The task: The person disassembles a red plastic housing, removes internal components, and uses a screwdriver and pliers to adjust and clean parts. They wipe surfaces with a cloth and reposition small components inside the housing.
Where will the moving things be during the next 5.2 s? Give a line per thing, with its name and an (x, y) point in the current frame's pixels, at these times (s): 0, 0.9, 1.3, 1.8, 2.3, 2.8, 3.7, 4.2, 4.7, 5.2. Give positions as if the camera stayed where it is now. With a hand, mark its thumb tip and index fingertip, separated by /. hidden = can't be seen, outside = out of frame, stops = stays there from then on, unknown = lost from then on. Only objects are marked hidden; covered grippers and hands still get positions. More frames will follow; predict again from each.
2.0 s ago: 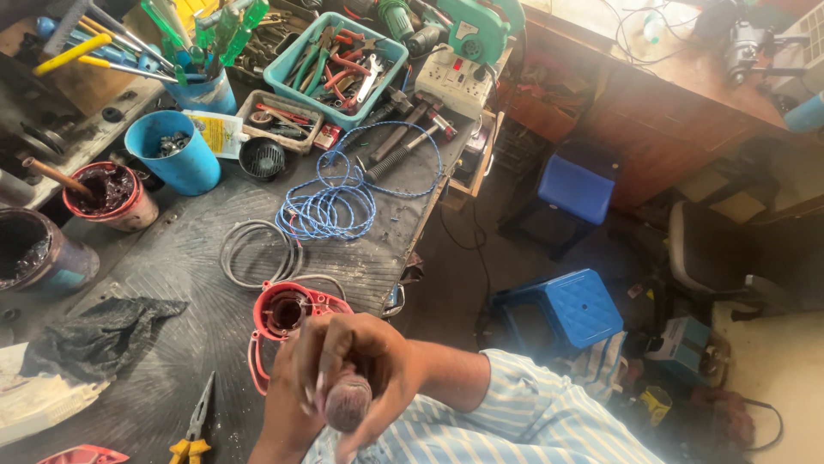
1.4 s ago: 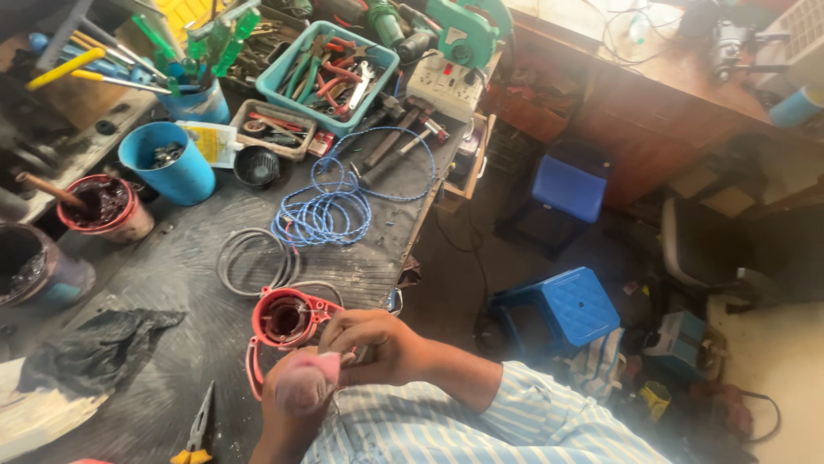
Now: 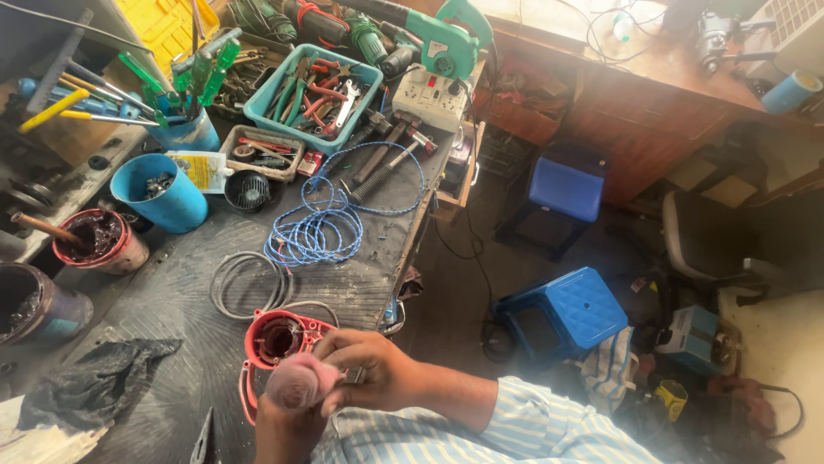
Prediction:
long screwdriver with pink cloth-wrapped handle: (301, 384) (310, 375) (334, 351) (337, 340) (339, 357) (337, 341) (367, 330) (361, 346) (353, 334) (353, 325)
left hand: (334, 385)/(327, 375) (332, 384)/(317, 356) (285, 396)/(285, 373) (331, 399)/(316, 377) (329, 398)/(320, 385) (327, 400)/(322, 387) (313, 403)/(308, 397) (321, 394)/(314, 389) (330, 387)/(321, 380) (330, 376)/(326, 361)
right hand: (330, 399)/(319, 379) (327, 400)/(318, 374) (332, 396)/(316, 372) (329, 368)/(317, 368) (328, 380)/(321, 371) (328, 379)/(315, 364) (355, 364)/(367, 340) (345, 380)/(345, 343) (350, 362)/(344, 325) (353, 363)/(342, 320)

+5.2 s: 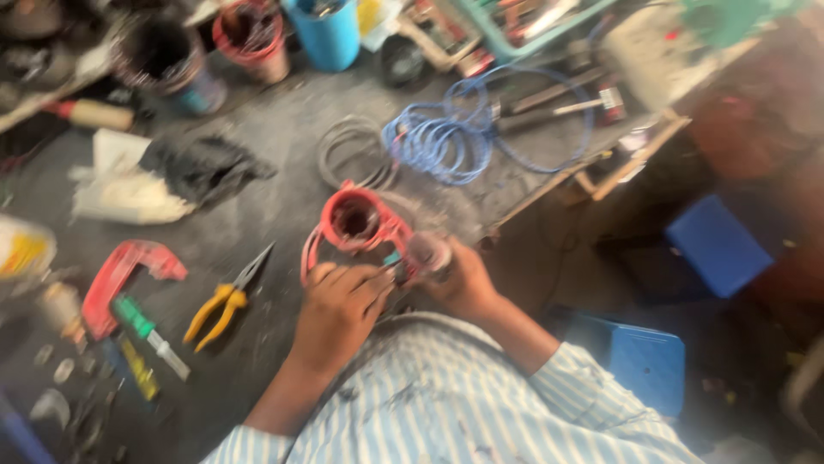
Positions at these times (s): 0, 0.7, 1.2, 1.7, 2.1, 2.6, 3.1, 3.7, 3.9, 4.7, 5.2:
long screwdriver with pink cloth-wrapped handle: (429, 255) (535, 255) (551, 266) (572, 277) (577, 285) (575, 288) (541, 271) (372, 259) (363, 266) (383, 272) (403, 285)
red plastic motor housing with loop handle: (357, 235) (356, 244) (356, 244) (356, 244) (356, 244) (356, 244) (356, 244) (340, 240) (341, 239) (351, 246) (354, 246)
left hand: (385, 293)/(390, 278) (404, 303)/(404, 286) (405, 315)/(399, 296) (401, 317)/(406, 305) (403, 322)/(406, 309) (407, 312)/(409, 300) (390, 297)/(395, 287) (384, 294)/(379, 289) (381, 298)/(381, 292) (389, 306)/(392, 279) (388, 303)/(396, 281)
right hand: (409, 290)/(422, 244) (519, 273)/(501, 266) (546, 289)/(525, 280) (566, 296)/(545, 284) (574, 308)/(555, 295) (565, 307)/(553, 296) (535, 303)/(524, 288) (395, 291)/(381, 279) (392, 291)/(379, 278) (396, 300)/(389, 271) (401, 328)/(392, 295)

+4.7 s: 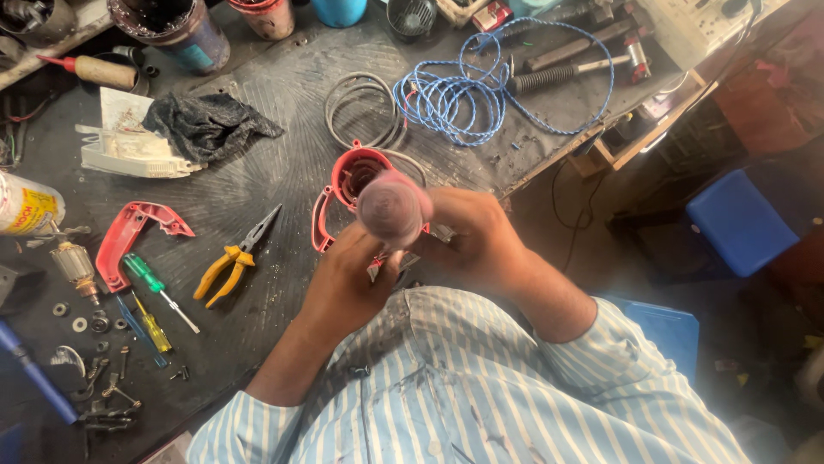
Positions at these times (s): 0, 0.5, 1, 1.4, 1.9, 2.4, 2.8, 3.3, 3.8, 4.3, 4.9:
long screwdriver with pink cloth-wrapped handle: (391, 215) (413, 229) (410, 233) (410, 236) (342, 308) (301, 225) (309, 240) stops
small switch with teal button: (405, 227) (405, 227) (405, 227) (405, 227) (405, 227) (405, 232) (399, 227) (401, 228) (399, 239) (402, 249) (425, 220)
left hand: (398, 258)/(401, 230) (397, 255)/(405, 230) (412, 259)/(407, 226) (408, 257)/(405, 217) (375, 264)/(371, 248) (290, 256)/(285, 238) (287, 253)/(280, 234) (350, 249)/(313, 210) (340, 262)/(332, 229) (372, 275)/(376, 258) (366, 266)/(365, 255)
right hand: (405, 245)/(398, 212) (410, 273)/(400, 237) (398, 266)/(396, 221) (400, 259)/(405, 221) (416, 217)/(417, 199) (409, 249)/(391, 219) (405, 245)/(382, 210) (403, 247)/(382, 209) (401, 260)/(380, 224) (401, 266)/(379, 230) (420, 234)/(424, 199)

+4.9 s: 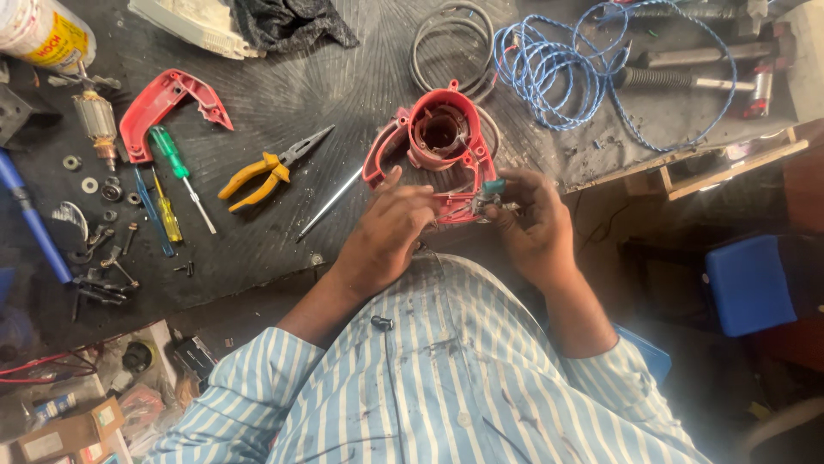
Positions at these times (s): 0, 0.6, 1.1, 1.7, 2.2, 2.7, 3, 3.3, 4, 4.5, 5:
small switch with teal button: (489, 195) (474, 232) (554, 177) (600, 146) (620, 165) (425, 277) (317, 256) (224, 253) (170, 251) (140, 250) (140, 250)
left hand: (424, 228)/(431, 217) (429, 226)/(435, 199) (427, 208)/(423, 192) (423, 226)/(441, 218) (447, 218)/(469, 189) (375, 286)/(374, 233) (298, 277)/(263, 225) (180, 272)/(158, 254) (131, 234)/(113, 240) (378, 244)/(386, 221) (410, 228)/(412, 218)
right hand: (489, 211)/(506, 175) (452, 232)/(454, 211) (541, 171)/(536, 174) (601, 113)/(598, 133) (648, 157)/(640, 162) (408, 316)/(436, 265) (298, 321)/(300, 220) (216, 297)/(242, 213) (368, 274)/(365, 264) (401, 254)/(420, 217) (476, 207)/(495, 201)

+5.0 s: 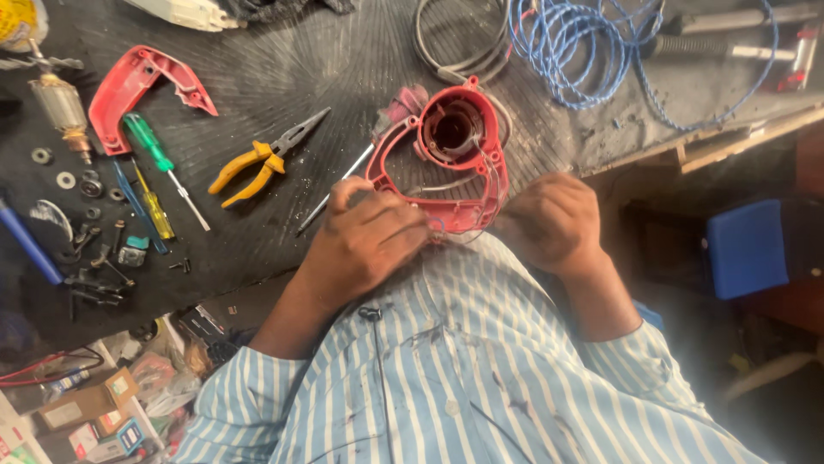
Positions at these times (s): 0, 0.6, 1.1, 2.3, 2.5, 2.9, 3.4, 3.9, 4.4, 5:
long screwdriver with pink cloth-wrapped handle: (367, 152) (367, 152) (367, 152) (318, 95) (507, 186) (518, 290) (493, 266) (503, 263) (468, 277) (464, 324)
red plastic motor housing with loop handle: (445, 155) (442, 161) (440, 159) (426, 160) (426, 160) (426, 160) (427, 165) (429, 166) (430, 167) (436, 162)
left hand: (421, 243)/(424, 234) (370, 202)/(359, 189) (280, 202)/(244, 157) (295, 173)/(302, 172) (372, 248)/(382, 238) (364, 217)/(380, 219) (395, 221)/(403, 186) (397, 222)/(405, 187) (399, 225)/(404, 189) (394, 204)/(412, 195)
right hand: (491, 216)/(513, 211) (464, 177)/(473, 164) (478, 171)/(488, 160) (445, 200)/(466, 169) (539, 239)/(584, 145) outside/(563, 300) (580, 361)/(504, 250) (592, 370)/(506, 263) (504, 402)/(477, 323) outside/(424, 401)

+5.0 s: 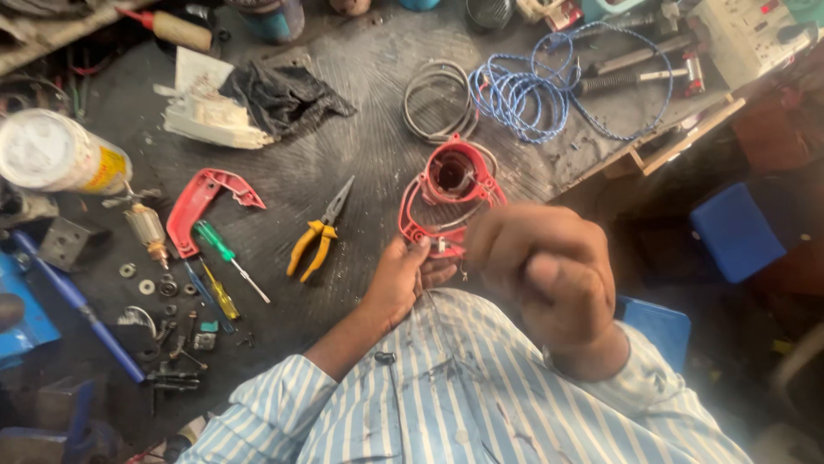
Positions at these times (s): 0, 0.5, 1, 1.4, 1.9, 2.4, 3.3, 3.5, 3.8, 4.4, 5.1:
long screwdriver with pink cloth-wrapped handle: (511, 266) (530, 295) (519, 307) (488, 284) (493, 304) (465, 330) (473, 320) (516, 324) (507, 247) (405, 159) (407, 146)
red plastic motor housing with loop handle: (449, 195) (448, 192) (432, 192) (434, 202) (433, 200) (427, 203) (434, 194) (446, 200) (421, 178) (429, 211) (438, 200)
left hand: (423, 237)/(433, 229) (418, 236)/(426, 226) (417, 243)/(425, 229) (426, 262)/(425, 235) (429, 258)/(426, 241) (424, 256)/(426, 240) (421, 256)/(428, 242) (418, 256)/(427, 244) (383, 216)/(383, 188) (333, 194)/(295, 143) (436, 165)/(412, 89)
right hand: (542, 271)/(503, 274) (553, 304)/(517, 295) (478, 328)/(455, 290) (482, 316)/(488, 255) (502, 339)/(486, 266) (493, 352)/(458, 292) (498, 343)/(464, 299) (553, 310)/(481, 318) (538, 272)/(494, 213) (394, 204)/(368, 176) (397, 210)/(380, 183)

